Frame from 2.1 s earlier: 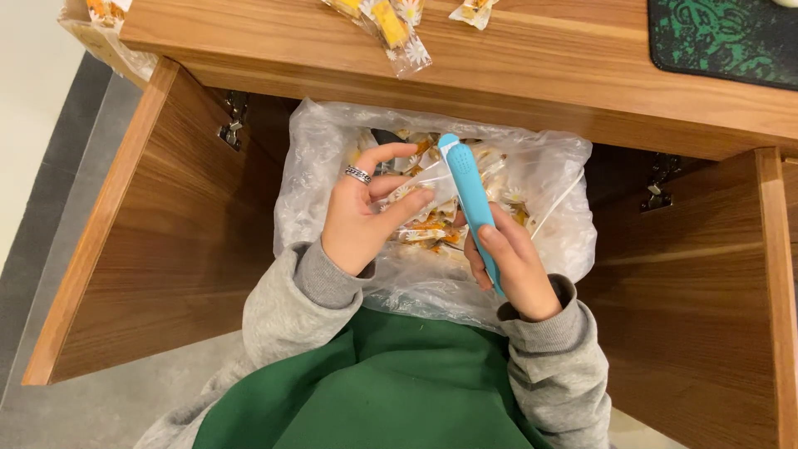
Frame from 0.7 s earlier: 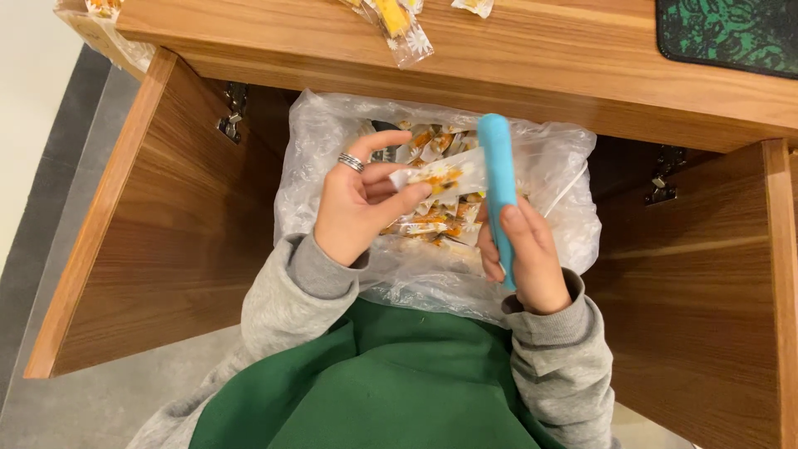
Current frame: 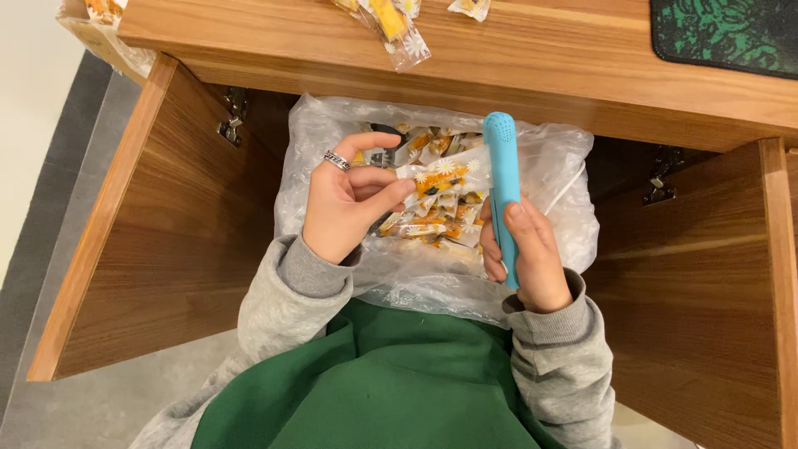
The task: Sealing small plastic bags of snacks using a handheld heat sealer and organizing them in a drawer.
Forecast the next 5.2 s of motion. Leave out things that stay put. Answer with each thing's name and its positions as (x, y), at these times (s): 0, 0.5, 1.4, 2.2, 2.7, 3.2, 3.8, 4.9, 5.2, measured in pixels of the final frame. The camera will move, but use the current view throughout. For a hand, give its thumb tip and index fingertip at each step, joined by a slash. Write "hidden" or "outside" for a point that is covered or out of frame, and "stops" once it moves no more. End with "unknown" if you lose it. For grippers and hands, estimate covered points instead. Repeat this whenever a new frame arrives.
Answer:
blue handheld heat sealer: (504, 193) (500, 198) (506, 196) (506, 196) (517, 189) (516, 189) (499, 194) (479, 200) (478, 201)
white-backed orange snack packet: (441, 178) (438, 184) (406, 190) hidden hidden hidden hidden hidden hidden
white daisy snack packet: hidden hidden hidden hidden hidden hidden (409, 160) (426, 179) (428, 180)
left hand: (411, 185)/(395, 143) (417, 191)/(405, 148) (421, 180)/(414, 158) outside (423, 206)/(419, 198) (434, 211)/(431, 195) (402, 171)/(410, 152) (420, 174)/(449, 170) (424, 182)/(445, 171)
right hand: (513, 203)/(482, 214) (508, 208)/(477, 218) (525, 205)/(476, 212) (519, 209)/(475, 214) (534, 200)/(484, 205) (534, 201)/(482, 204) (513, 205)/(472, 210) (489, 212)/(460, 221) (487, 212)/(463, 225)

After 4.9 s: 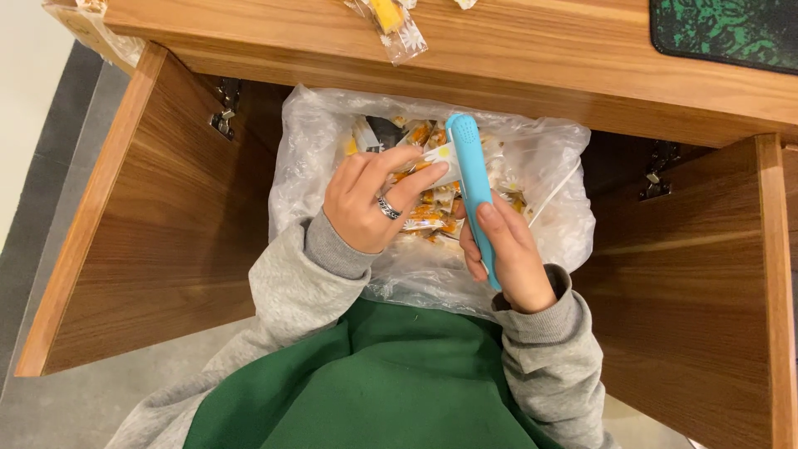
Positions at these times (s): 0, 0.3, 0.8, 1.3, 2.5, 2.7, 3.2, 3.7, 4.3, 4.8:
blue handheld heat sealer: (475, 193) (474, 194) (477, 193) (477, 196) (462, 200) (470, 198) (498, 192) (508, 186) (508, 185) (515, 183)
white daisy snack packet: (421, 172) (423, 173) (423, 178) (427, 183) (408, 189) (404, 183) (395, 180) hidden hidden hidden
left hand: (415, 167)/(445, 163) (419, 175)/(441, 164) (439, 187)/(440, 155) (426, 186)/(412, 137) (430, 200)/(427, 168) (420, 189)/(418, 173) (409, 166)/(405, 163) (439, 19)/outside (425, 228)/(402, 222) (433, 187)/(414, 140)
right hand: (485, 206)/(456, 215) (484, 206)/(459, 219) (485, 205)/(462, 216) (485, 207)/(465, 218) (473, 218)/(455, 224) (481, 216)/(459, 216) (506, 208)/(474, 206) (514, 202)/(481, 200) (517, 200)/(481, 196) (524, 199)/(485, 195)

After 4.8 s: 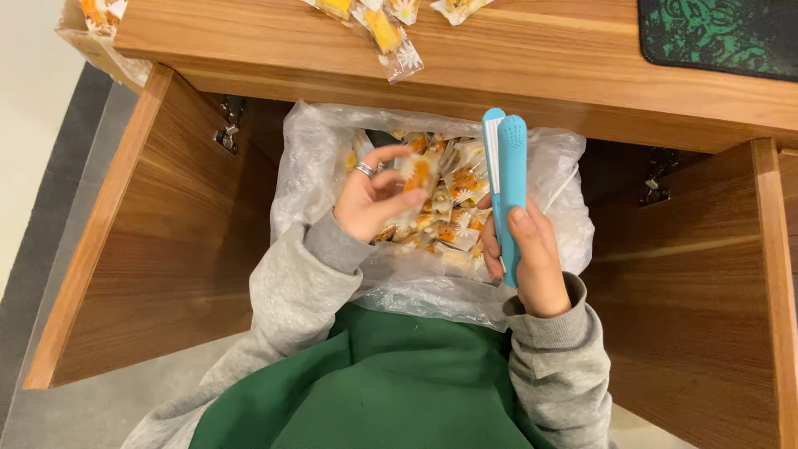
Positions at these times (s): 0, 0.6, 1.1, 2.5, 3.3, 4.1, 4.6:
blue handheld heat sealer: (507, 193) (505, 192) (539, 183) (465, 206) (479, 205) (497, 200) (496, 202)
clear daisy snack packet: (418, 178) (446, 187) (460, 207) (408, 195) (418, 194) (401, 181) (382, 180)
left hand: (428, 199)/(410, 153) (434, 198)/(405, 183) (466, 232)/(454, 193) (432, 187)/(409, 163) (439, 203)/(415, 161) (420, 185)/(413, 152) (400, 165)/(396, 151)
right hand: (516, 209)/(479, 206) (484, 220)/(479, 201) (477, 219)/(502, 192) (480, 221)/(456, 227) (489, 213)/(464, 224) (511, 210)/(473, 213) (507, 212)/(471, 213)

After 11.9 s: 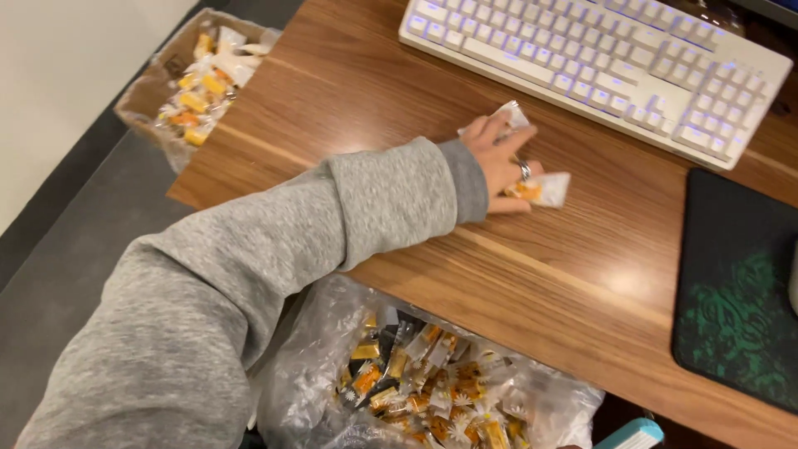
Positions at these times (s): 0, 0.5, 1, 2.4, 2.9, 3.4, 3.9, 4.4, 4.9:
handful of snack packets: (530, 181) (274, 31) hidden hidden hidden hidden hidden hidden hidden
white daisy snack packet: hidden hidden hidden (439, 446) outside outside outside stops
left hand: (525, 210)/(535, 171) (292, 55)/(267, 19) (286, 203)/(314, 202) outside outside outside outside/(459, 443) outside outside

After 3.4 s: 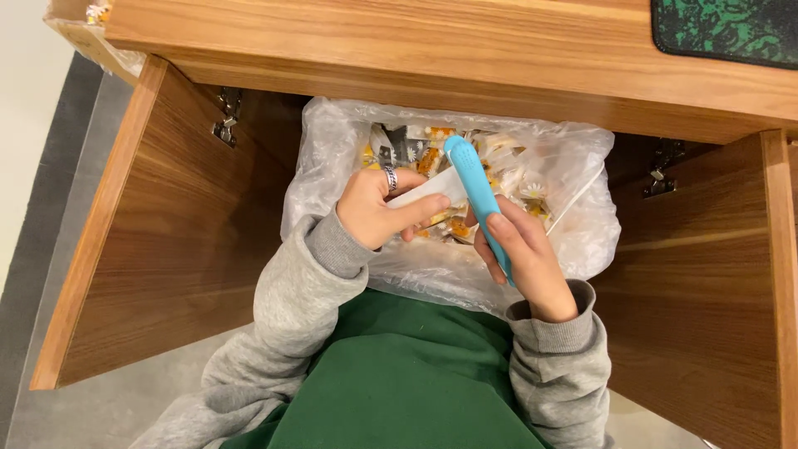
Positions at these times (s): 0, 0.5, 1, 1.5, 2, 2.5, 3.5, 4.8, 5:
blue handheld heat sealer: (480, 203) (483, 200) (510, 198) (491, 202) (487, 202) (507, 198) (526, 193) (519, 193) (515, 194)
white daisy snack packet: (430, 191) (432, 189) (435, 175) (438, 189) (432, 187) (421, 167) hidden hidden hidden
left hand: (442, 204)/(441, 197) (452, 211)/(441, 163) (436, 181)/(441, 188) (442, 195)/(446, 196) (449, 200)/(453, 179) (435, 170)/(430, 154) (440, 33)/outside (469, 175)/(467, 168) (459, 169)/(463, 173)
right hand: (494, 217)/(468, 224) (497, 211)/(475, 222) (527, 208)/(483, 208) (506, 214)/(477, 221) (502, 212)/(477, 222) (525, 208)/(481, 211) (539, 207)/(494, 205) (532, 205)/(491, 203) (530, 207)/(490, 204)

